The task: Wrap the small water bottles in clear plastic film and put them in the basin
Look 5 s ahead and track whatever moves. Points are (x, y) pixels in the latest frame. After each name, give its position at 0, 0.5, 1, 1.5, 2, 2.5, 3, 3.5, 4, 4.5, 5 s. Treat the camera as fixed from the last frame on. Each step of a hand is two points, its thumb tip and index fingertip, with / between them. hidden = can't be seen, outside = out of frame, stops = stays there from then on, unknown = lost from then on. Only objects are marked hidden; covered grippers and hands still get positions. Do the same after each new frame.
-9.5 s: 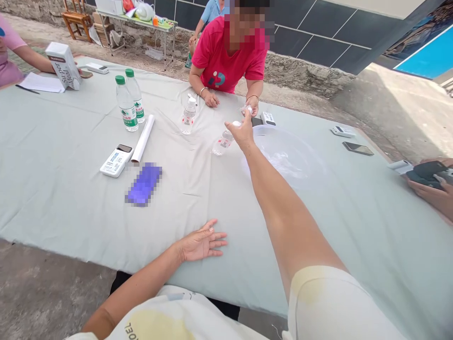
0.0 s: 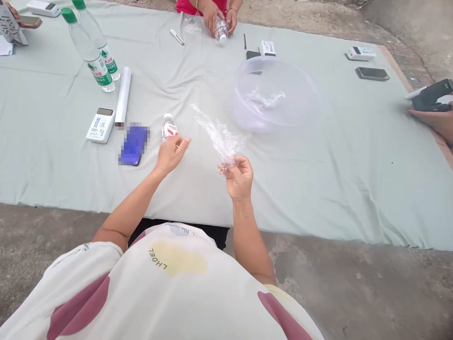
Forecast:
small water bottle with red label: (169, 130) (167, 136) (167, 136) (167, 136) (167, 136) (167, 136) (166, 137) (196, 155) (198, 160) (196, 164) (201, 163)
clear plastic film sheet: (219, 138) (201, 158) (210, 162) (211, 169) (207, 170) (210, 163) (218, 165) (218, 165) (218, 165) (217, 165) (220, 169)
left hand: (191, 140)/(188, 145) (206, 169)/(210, 156) (179, 167)/(179, 161) (191, 181)/(198, 173) (185, 187)/(194, 171) (163, 184)/(167, 184) (171, 139)/(160, 137) (191, 154)/(196, 154) (181, 177)/(175, 176) (184, 177)/(184, 180) (193, 177)/(195, 176)
right hand: (227, 162)/(231, 160) (224, 162)/(214, 165) (233, 160)/(232, 160) (234, 162)/(230, 164) (228, 161)/(223, 156) (235, 156)/(232, 151) (190, 154)/(188, 148) (196, 160)/(200, 151) (200, 164)/(201, 161) (188, 141)/(181, 143) (204, 144)/(198, 147)

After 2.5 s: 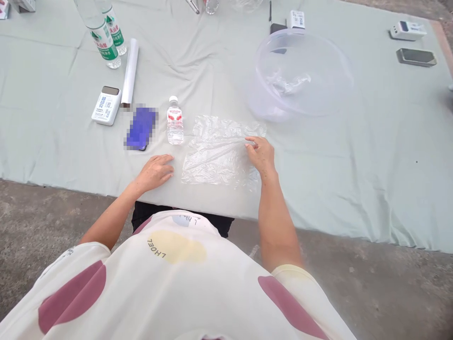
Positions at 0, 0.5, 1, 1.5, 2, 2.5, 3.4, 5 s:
small water bottle with red label: (175, 121) (174, 121) (206, 142) (207, 148) (205, 152) (211, 151) (239, 154) (234, 148)
clear plastic film sheet: (219, 152) (230, 154) (230, 154) (230, 154) (229, 153) (232, 159) (248, 150) (241, 142)
left hand: (170, 171)/(173, 171) (180, 124)/(168, 121) (202, 141)/(206, 141) (188, 166)/(182, 164) (192, 165)/(192, 168) (202, 165)/(203, 165) (248, 191)/(246, 181) (235, 160)/(223, 147)
right hand: (247, 146)/(244, 140) (200, 141)/(197, 135) (206, 147)/(210, 139) (210, 152)/(211, 149) (198, 127)/(189, 129) (215, 130)/(208, 135) (245, 141)/(243, 137) (223, 168)/(232, 153)

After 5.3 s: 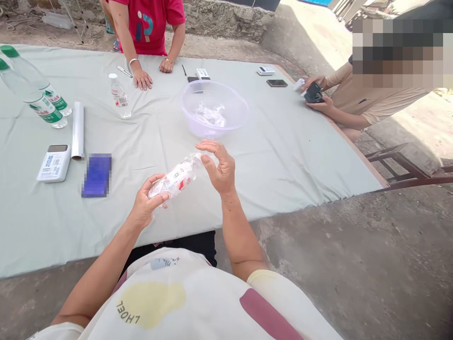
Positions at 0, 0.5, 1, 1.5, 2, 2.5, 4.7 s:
small water bottle with red label: (175, 180) (172, 178) (170, 176) (165, 165) (153, 102) (145, 72) (145, 72)
clear plastic film sheet: (178, 178) (173, 177) (168, 177) (161, 167) (149, 106) (146, 68) (146, 68)

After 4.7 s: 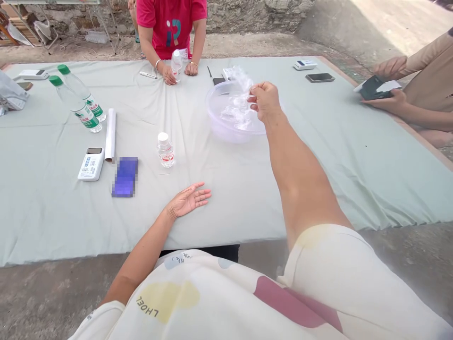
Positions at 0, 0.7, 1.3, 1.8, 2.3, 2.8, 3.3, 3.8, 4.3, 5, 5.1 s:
small water bottle with red label: (166, 150) (166, 150) (166, 150) (166, 150) (166, 150) (166, 150) (166, 150) (172, 144) (181, 190) (179, 194) (179, 193)
clear plastic film sheet: (242, 87) (203, 164) (193, 180) (196, 189) (196, 194) (195, 194) (198, 195) (194, 196) stops
left hand: (196, 187)/(204, 185) (209, 189)/(202, 188) (155, 199)/(149, 187) (183, 214)/(182, 186) (182, 217)/(177, 185) (183, 219)/(180, 187) (182, 219)/(183, 183) (180, 219)/(177, 181) (180, 219)/(175, 180) (169, 218)/(168, 220) (169, 219)/(169, 221)
right hand: (247, 88)/(245, 94) (223, 166)/(225, 171) (214, 173)/(211, 166) (212, 189)/(214, 173) (228, 176)/(228, 180) (219, 182)/(228, 178) (217, 167)/(221, 159) (166, 154)/(173, 146) (179, 195)/(183, 200) (170, 202)/(185, 178) (171, 206)/(182, 177)

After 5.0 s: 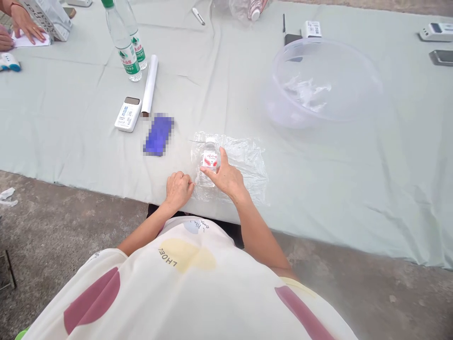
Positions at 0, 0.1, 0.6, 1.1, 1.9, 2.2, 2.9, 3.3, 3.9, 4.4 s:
small water bottle with red label: (210, 163) (209, 162) (212, 161) (207, 160) (208, 168) (213, 166) (227, 162) (242, 164) (262, 172) (280, 173)
clear plastic film sheet: (231, 167) (231, 167) (231, 167) (231, 167) (227, 166) (231, 172) (247, 160) (255, 159) (270, 169) (290, 171)
left hand: (192, 183)/(190, 185) (192, 184)/(191, 186) (200, 162)/(205, 142) (196, 153)/(203, 139) (190, 189)/(191, 192) (205, 191)/(206, 195) (235, 201)/(246, 193) (251, 220)/(258, 218) (267, 189)/(263, 171) (261, 196)/(282, 182)
right hand: (200, 168)/(219, 149) (199, 172)/(216, 147) (210, 169)/(221, 148) (198, 174)/(207, 154) (198, 144)/(193, 150) (219, 145)/(210, 149) (223, 164)/(224, 153) (252, 166)/(253, 155) (277, 177)/(276, 169) (322, 170)/(314, 162)

